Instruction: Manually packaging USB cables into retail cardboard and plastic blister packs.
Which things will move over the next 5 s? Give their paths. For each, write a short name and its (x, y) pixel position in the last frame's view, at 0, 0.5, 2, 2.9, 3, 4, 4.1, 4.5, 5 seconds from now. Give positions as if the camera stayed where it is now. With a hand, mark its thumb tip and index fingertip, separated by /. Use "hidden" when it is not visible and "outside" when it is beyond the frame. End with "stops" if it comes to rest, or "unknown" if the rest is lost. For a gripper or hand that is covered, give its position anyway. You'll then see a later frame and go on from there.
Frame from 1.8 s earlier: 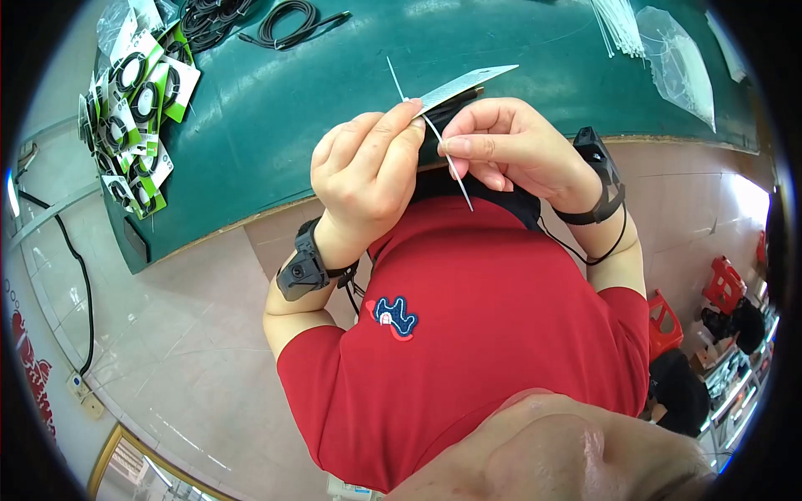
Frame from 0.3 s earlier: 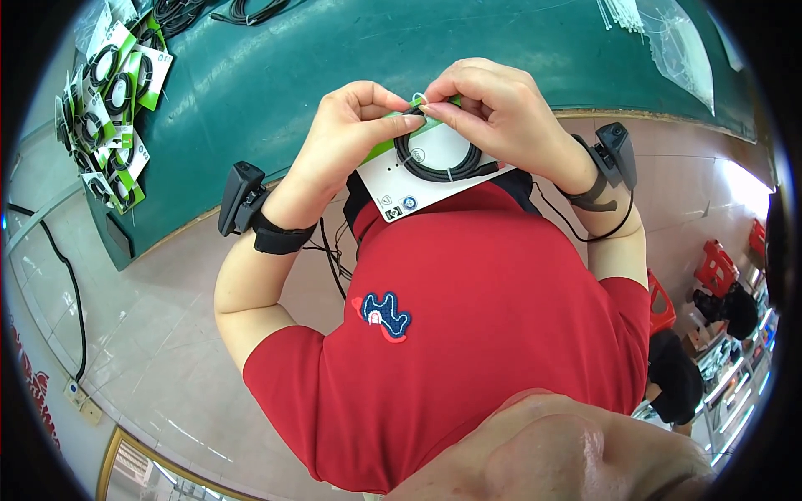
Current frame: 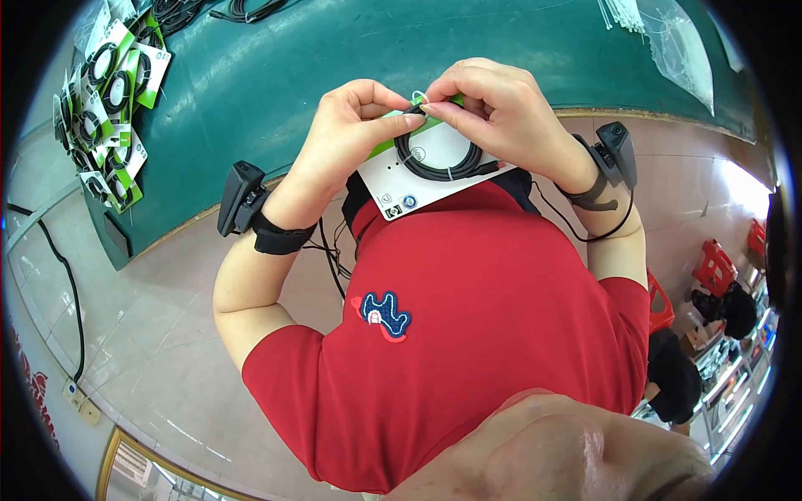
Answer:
green and white retail card with coiled black USB cable: (432, 155) (433, 154) (490, 70) (457, 63) (435, 45) (435, 57) (437, 59) (439, 65) (441, 69)
white zip tie: (419, 96) (416, 99) (409, 59) (406, 65) (391, 58) (404, 72) (406, 71) hidden hidden
right hand: (436, 108)/(438, 98) (435, 111)/(436, 103) (480, 89)/(465, 37) (477, 60)/(469, 22) (488, 39)/(483, 7) (470, 64)/(462, 42) (479, 93)/(469, 69) (476, 106)/(473, 86) (478, 115)/(475, 87)

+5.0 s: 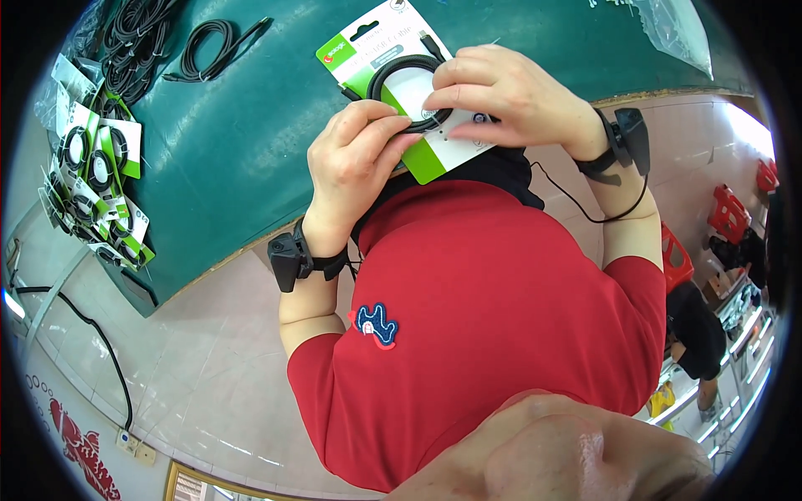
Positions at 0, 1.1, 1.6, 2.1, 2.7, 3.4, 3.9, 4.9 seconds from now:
green and white retail card with coiled black USB cable: (409, 90) (419, 94) (420, 103) (416, 96) (419, 95) (375, 64) (367, 75) (372, 80)
left hand: (412, 136)/(404, 123) (422, 145)/(408, 126) (426, 145)/(412, 126) (424, 145)/(414, 128) (425, 145)/(417, 129) (394, 127)/(388, 106) (396, 137)/(385, 112) (393, 138)/(379, 108)
right hand: (457, 130)/(447, 104) (443, 92)/(436, 73) (423, 69)/(411, 58) (459, 124)/(447, 102) (470, 132)/(462, 119) (467, 81)/(459, 50) (434, 108)/(423, 79) outside

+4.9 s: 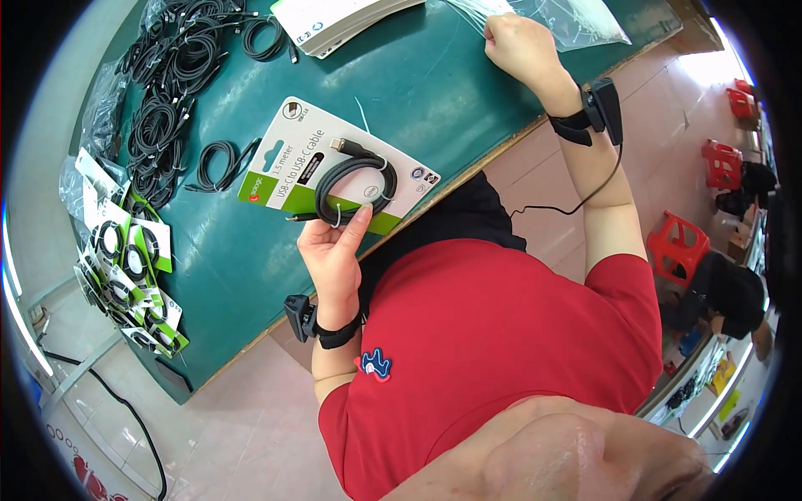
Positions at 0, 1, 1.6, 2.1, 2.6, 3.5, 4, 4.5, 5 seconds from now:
green and white retail card with coiled black USB cable: (338, 173) (371, 258) (409, 273) (419, 272) (424, 273) (427, 282) (425, 283) (423, 285) (418, 286)
white zip tie: (337, 215) (333, 219) (361, 237) (370, 235) (375, 242) hidden hidden hidden (383, 261)
white zip tie: hidden (391, 81) (400, 132) (394, 137) (393, 151) hidden hidden (392, 157) (388, 159)
left hand: (365, 215)/(349, 194) (374, 249)/(365, 233) (392, 256)/(380, 239) (397, 255)/(386, 235) (400, 256)/(389, 236) (402, 271)/(397, 253) stops
right hand: (492, 37)/(494, 31) (428, 99)/(407, 94) (407, 83)/(395, 83) (399, 97)/(403, 105) (391, 105)/(397, 111) unknown

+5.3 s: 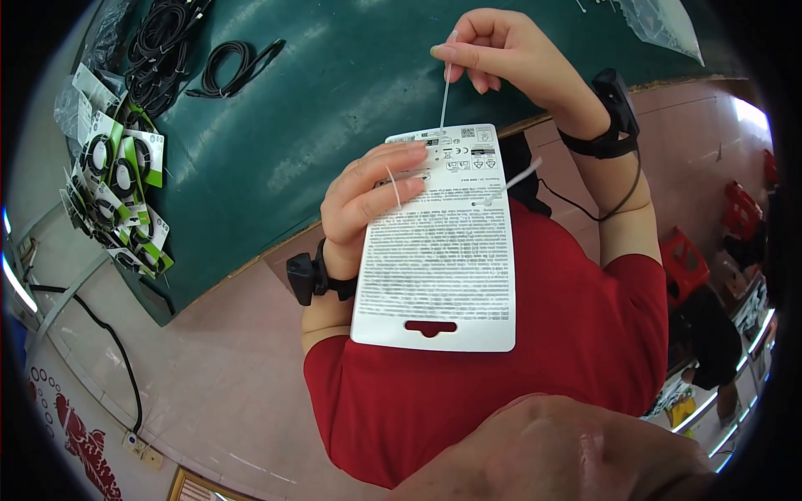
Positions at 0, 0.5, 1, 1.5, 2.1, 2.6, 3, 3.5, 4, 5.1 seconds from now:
green and white retail card with coiled black USB cable: (437, 240) (320, 129) (323, 96) (319, 116) (322, 125) (321, 131) (341, 111) (372, 85) (372, 82) (331, 70)
white zip tie: (395, 188) (351, 152) (316, 124) (338, 84) (342, 95) (348, 98) (359, 82) (349, 124) (346, 123) (339, 121)
white zip tie: (447, 85) (453, 70) (425, 115) (419, 140) (410, 141) (408, 154) hidden hidden hidden (402, 133)
left hand: (434, 209)/(425, 180) (344, 154)/(331, 126) (323, 124)/(334, 91) (338, 138)/(351, 111) (339, 138)/(346, 125) (340, 125)/(350, 124) (357, 134)/(366, 112) (370, 125)/(365, 101) (369, 123)/(365, 101) (368, 114)/(331, 94)
right hand: (442, 53)/(454, 61) (440, 78)/(452, 91) (442, 119)/(440, 118) (436, 145)/(430, 139) (427, 155)/(416, 149) (431, 160)/(422, 154) (431, 147)/(412, 136) (455, 129)/(439, 122) (450, 128)/(437, 120) (389, 84)/(387, 74)

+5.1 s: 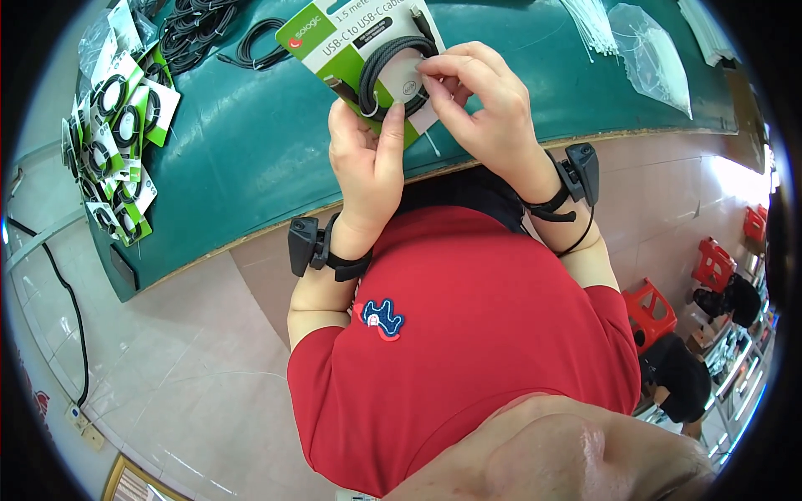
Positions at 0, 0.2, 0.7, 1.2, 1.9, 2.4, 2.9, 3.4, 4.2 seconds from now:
green and white retail card with coiled black USB cable: (376, 63) (387, 61) (361, 62) (358, 70) (378, 72) (389, 76) (355, 53) (372, 57) (392, 55)
white zip tie: (371, 110) (380, 111) (352, 99) (327, 98) (347, 98) (357, 99) (361, 105) (377, 113) (394, 108)
white zip tie: (427, 133) (427, 139) (432, 137) hidden hidden hidden (408, 81) hidden hidden
left hand: (399, 110)/(369, 85) (405, 110)/(375, 86) (377, 100)/(361, 86) (341, 98)/(346, 85) (362, 98)/(367, 84) (371, 102)/(376, 89) (385, 100)/(357, 81) (402, 110)/(372, 89) (409, 112)/(388, 84)
right hand: (425, 87)/(427, 78) (429, 88)/(430, 78) (434, 100)/(433, 88) (432, 120)/(417, 102) (436, 120)/(430, 102) (439, 113)/(432, 94) (424, 82)/(417, 67) (415, 85)/(416, 76) (421, 76)/(425, 65)

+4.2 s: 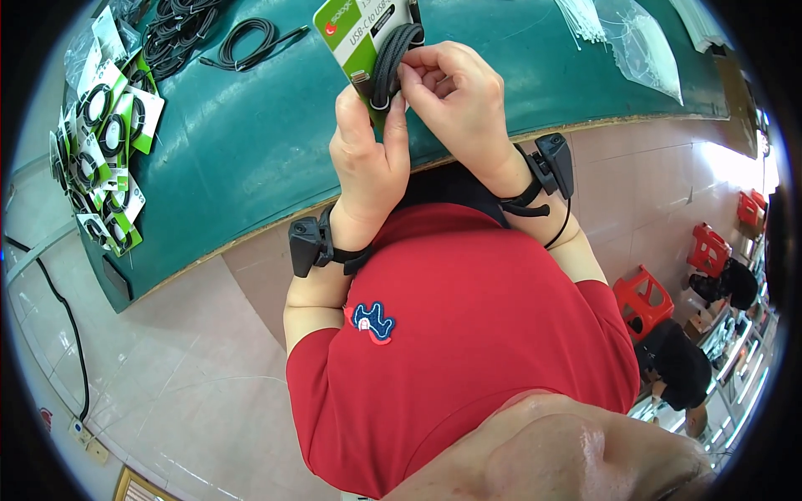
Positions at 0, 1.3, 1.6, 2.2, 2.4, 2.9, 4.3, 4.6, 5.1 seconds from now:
green and white retail card with coiled black USB cable: (376, 50) (374, 49) (373, 45) (369, 48) (435, 67) (387, 73) (398, 79) (393, 83) (392, 85)
white zip tie: (380, 103) (364, 96) (355, 93) (350, 113) (373, 58) (357, 83) (370, 84) (366, 91) (365, 92)
white zip tie: hidden hidden (398, 81) (403, 82) (448, 108) (419, 90) (412, 100) stops
left hand: (396, 106)/(372, 79) (384, 96)/(362, 71) (382, 94)/(357, 68) (374, 104)/(348, 80) (392, 109)/(381, 83) (382, 94)/(374, 84) (396, 105)/(379, 87) (405, 125)/(381, 94) (405, 127)/(377, 95)
right hand: (406, 70)/(410, 59) (404, 79)/(403, 73) (412, 86)/(410, 75) (441, 91)/(426, 113) (438, 74)/(416, 109) (425, 99)/(412, 98) (418, 97)/(413, 89) stops

